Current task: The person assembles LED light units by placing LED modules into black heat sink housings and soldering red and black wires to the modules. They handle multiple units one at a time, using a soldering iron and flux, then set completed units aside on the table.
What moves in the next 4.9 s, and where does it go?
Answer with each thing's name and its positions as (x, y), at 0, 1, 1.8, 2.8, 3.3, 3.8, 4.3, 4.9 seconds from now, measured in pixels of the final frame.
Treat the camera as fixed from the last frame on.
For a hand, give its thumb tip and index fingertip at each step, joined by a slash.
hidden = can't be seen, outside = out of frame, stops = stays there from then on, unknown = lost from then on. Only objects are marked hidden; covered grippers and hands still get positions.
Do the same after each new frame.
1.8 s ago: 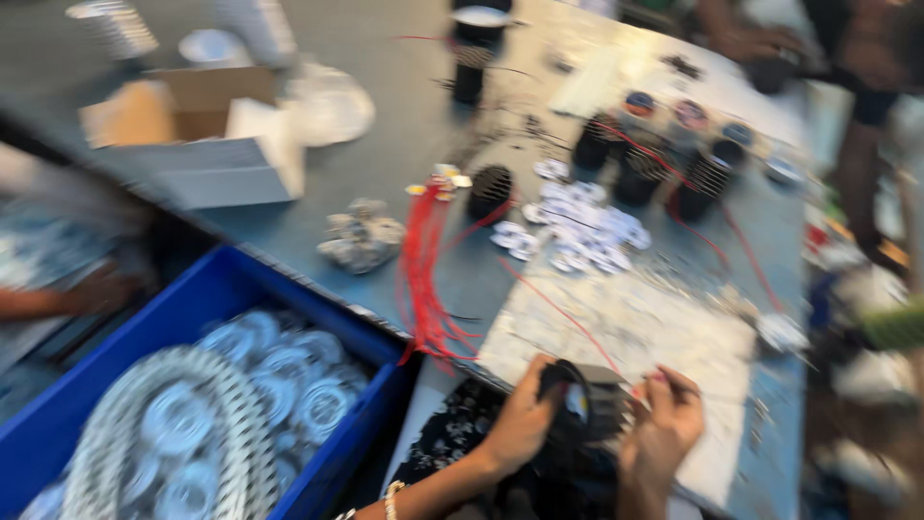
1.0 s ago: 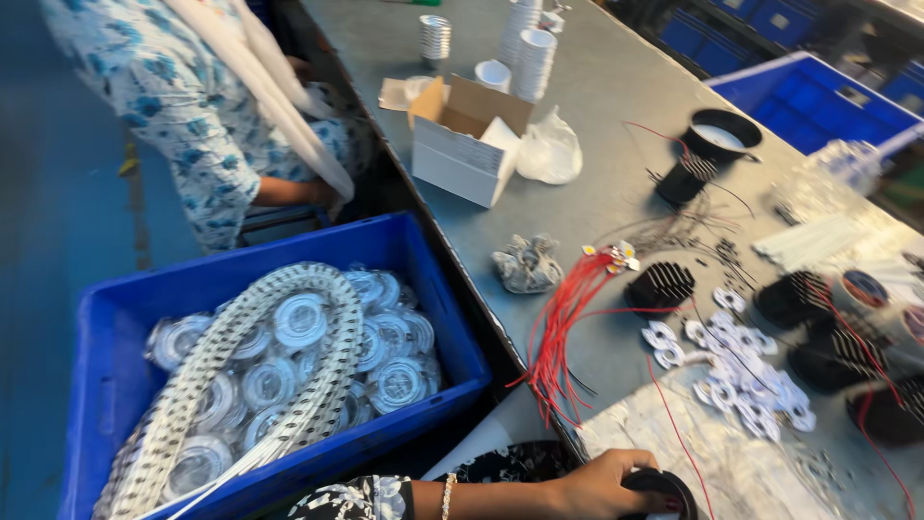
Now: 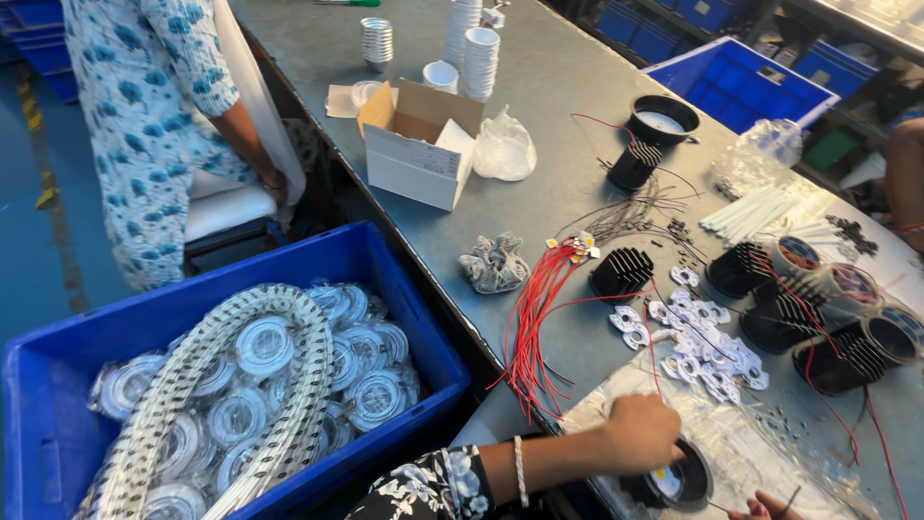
black heat sink housing with LED and wires: (671, 477) (671, 477) (671, 477) (671, 477) (671, 470) (668, 468) (665, 478) (646, 482)
crumpled grey rag: (494, 264) (645, 510) outside (502, 261) stops
left hand: (685, 467)/(660, 442) (654, 516)/(707, 502) outside (523, 278)/(516, 239) (647, 493)/(664, 416) (640, 474)/(659, 414) (655, 463)/(670, 446) (623, 472)/(661, 450)
right hand: (750, 485)/(762, 476) outside/(818, 463) outside/(766, 473) outside outside (553, 512)/(555, 509) outside outside

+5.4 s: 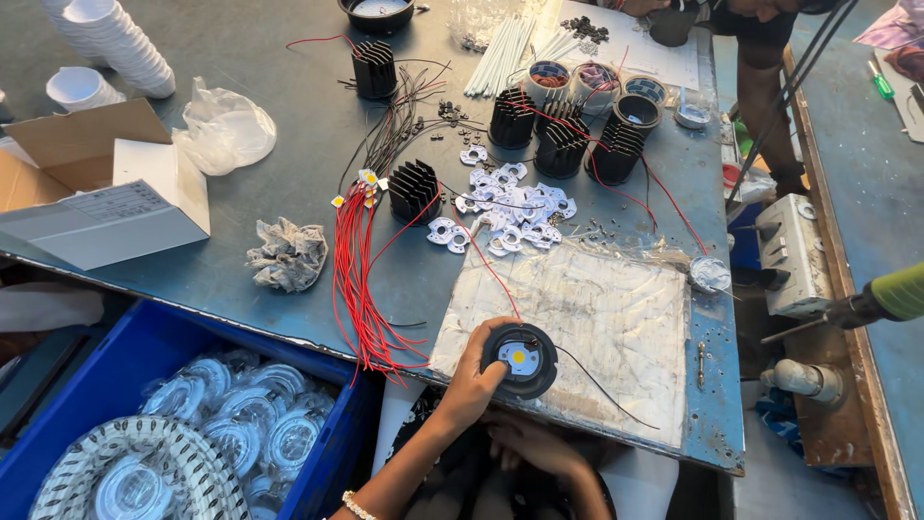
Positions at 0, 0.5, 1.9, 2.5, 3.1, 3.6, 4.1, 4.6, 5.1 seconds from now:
black heat sink housing with LED and wires: (518, 361) (511, 368) (520, 351) (525, 373) (506, 375) (513, 383) (529, 394) (533, 402) (531, 416)
left hand: (501, 366)/(516, 326) (504, 353)/(508, 331) (494, 357)/(495, 336) (497, 353)/(497, 339) (499, 347)/(492, 339) (504, 354)/(495, 344) (517, 380)/(508, 364) (520, 379)/(500, 374) (511, 395)/(531, 369)
right hand: (501, 427)/(487, 422) (569, 373)/(548, 365) (542, 312)/(541, 317) (563, 331)/(558, 333) (551, 333)/(542, 348) (550, 336)/(542, 353) (553, 339)/(545, 339) (557, 337)/(560, 305) (581, 355)/(576, 351)

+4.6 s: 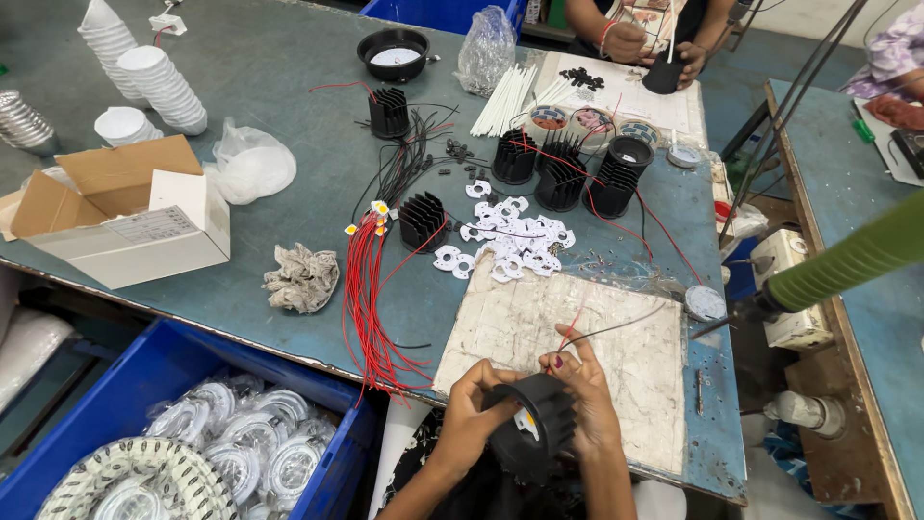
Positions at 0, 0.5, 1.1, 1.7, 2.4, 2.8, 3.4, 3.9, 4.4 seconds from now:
black heat sink housing with LED and wires: (531, 425) (529, 437) (529, 439) (529, 399) (528, 398) (526, 394) (400, 254) (357, 164) (359, 145)
left hand: (519, 401)/(499, 396) (509, 414)/(529, 389) (511, 424)/(544, 388) (525, 394)/(528, 340) (512, 381)/(516, 345) (508, 373)/(511, 351) (389, 237)/(388, 216) (347, 142)/(347, 122) (373, 171)/(376, 165)
right hand: (555, 362)/(558, 332) (578, 379)/(573, 376) (554, 383)/(543, 372) (571, 416)/(563, 359) (571, 389)/(546, 374) (567, 391)/(553, 368) (607, 377)/(599, 368) (605, 382)/(605, 377) (596, 382)/(596, 382)

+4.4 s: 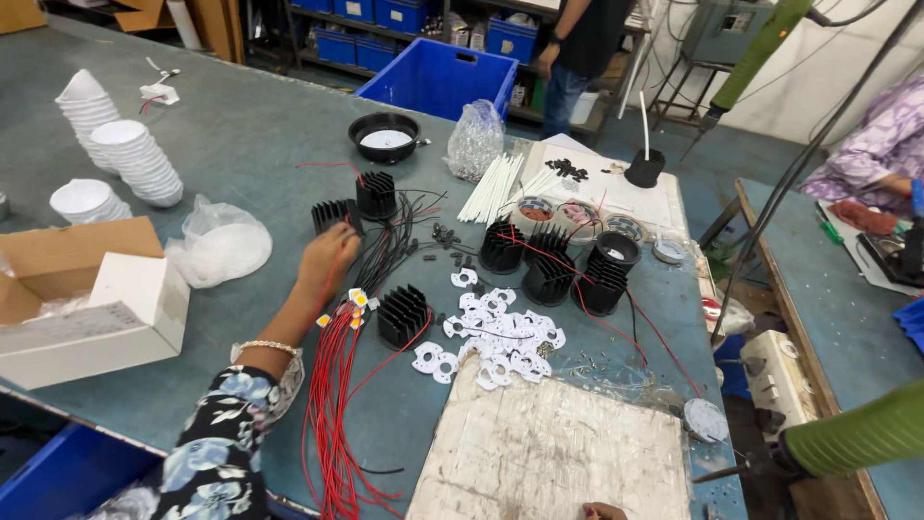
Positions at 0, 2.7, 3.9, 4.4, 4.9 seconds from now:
black heat sink housing with LED and wires: (336, 221) hidden (337, 251) stops
empty black heat sink housing: hidden outside (546, 484) stops
LED chip with red and black wires: hidden hidden hidden (281, 401) outside
left hand: (350, 248)/(352, 242) (544, 499)/(531, 515) (356, 281)/(348, 278) (327, 258)/(333, 255) outside
right hand: (581, 485)/(581, 484) outside (616, 513)/(621, 477) (616, 506)/(610, 483) outside

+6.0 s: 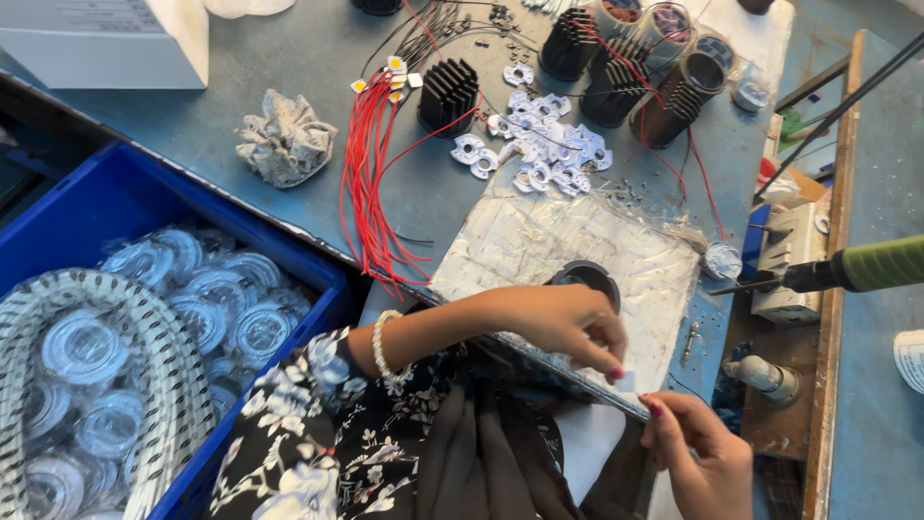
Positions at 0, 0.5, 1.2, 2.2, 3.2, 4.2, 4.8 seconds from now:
LED chip with red and black wires: (625, 383) (580, 380) (583, 378) (587, 370) (587, 370) (592, 362) (593, 363)
left hand: (614, 375)/(604, 382) (568, 377)/(571, 375) (570, 374)/(571, 368) (573, 367)/(576, 360) (575, 369)/(576, 362) (578, 361)/(582, 352) (578, 360)/(582, 352)
right hand: (658, 413)/(647, 403) (694, 472)/(686, 466) (737, 285)/(742, 281) (750, 280)/(751, 280) (770, 285)/(769, 285) (759, 280)/(755, 287) (760, 282)/(758, 285)

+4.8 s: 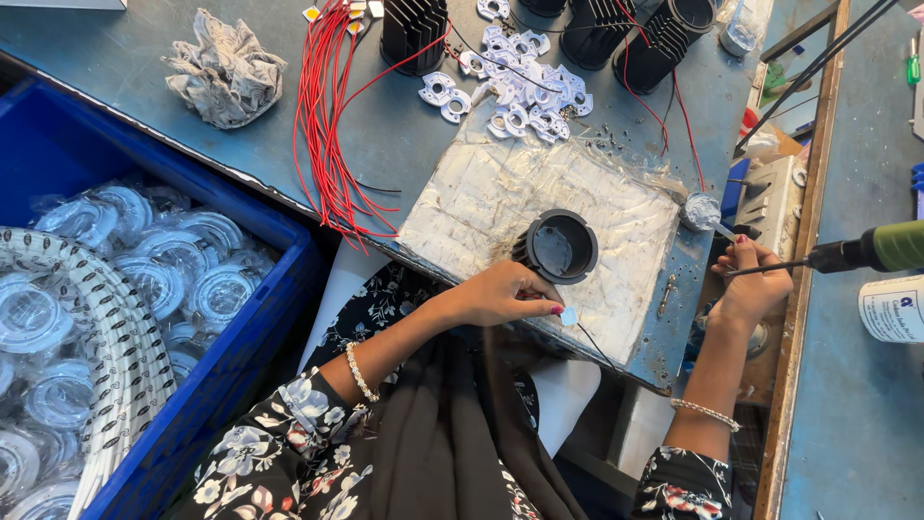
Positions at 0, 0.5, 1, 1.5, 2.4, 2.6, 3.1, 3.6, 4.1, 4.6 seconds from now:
LED chip with red and black wires: (569, 316) (569, 316) (571, 314) (570, 312) (569, 314) (569, 311) (619, 352) (624, 346) (620, 341) (620, 340)
small flat paste applicator stick: (723, 231) (728, 231) (727, 232) (722, 235) (722, 230) (722, 232) (716, 257) (666, 333) (645, 355) (630, 357)
left hand: (554, 313)/(558, 306) (556, 313)/(558, 308) (557, 312)/(559, 304) (556, 311)/(558, 305) (554, 311)/(558, 303) (555, 309)/(557, 302) (605, 353)/(606, 347) (610, 343)/(614, 342) (608, 338)/(611, 343) (608, 335)/(613, 342)
right hand: (742, 237)/(740, 240) (746, 237)/(743, 238) (742, 236)/(738, 238) (738, 236)/(736, 240) (740, 234)/(739, 238) (743, 246)/(738, 249) (735, 271)/(731, 269) (693, 347)/(685, 340) (670, 369)/(668, 359) (632, 378)/(642, 371)

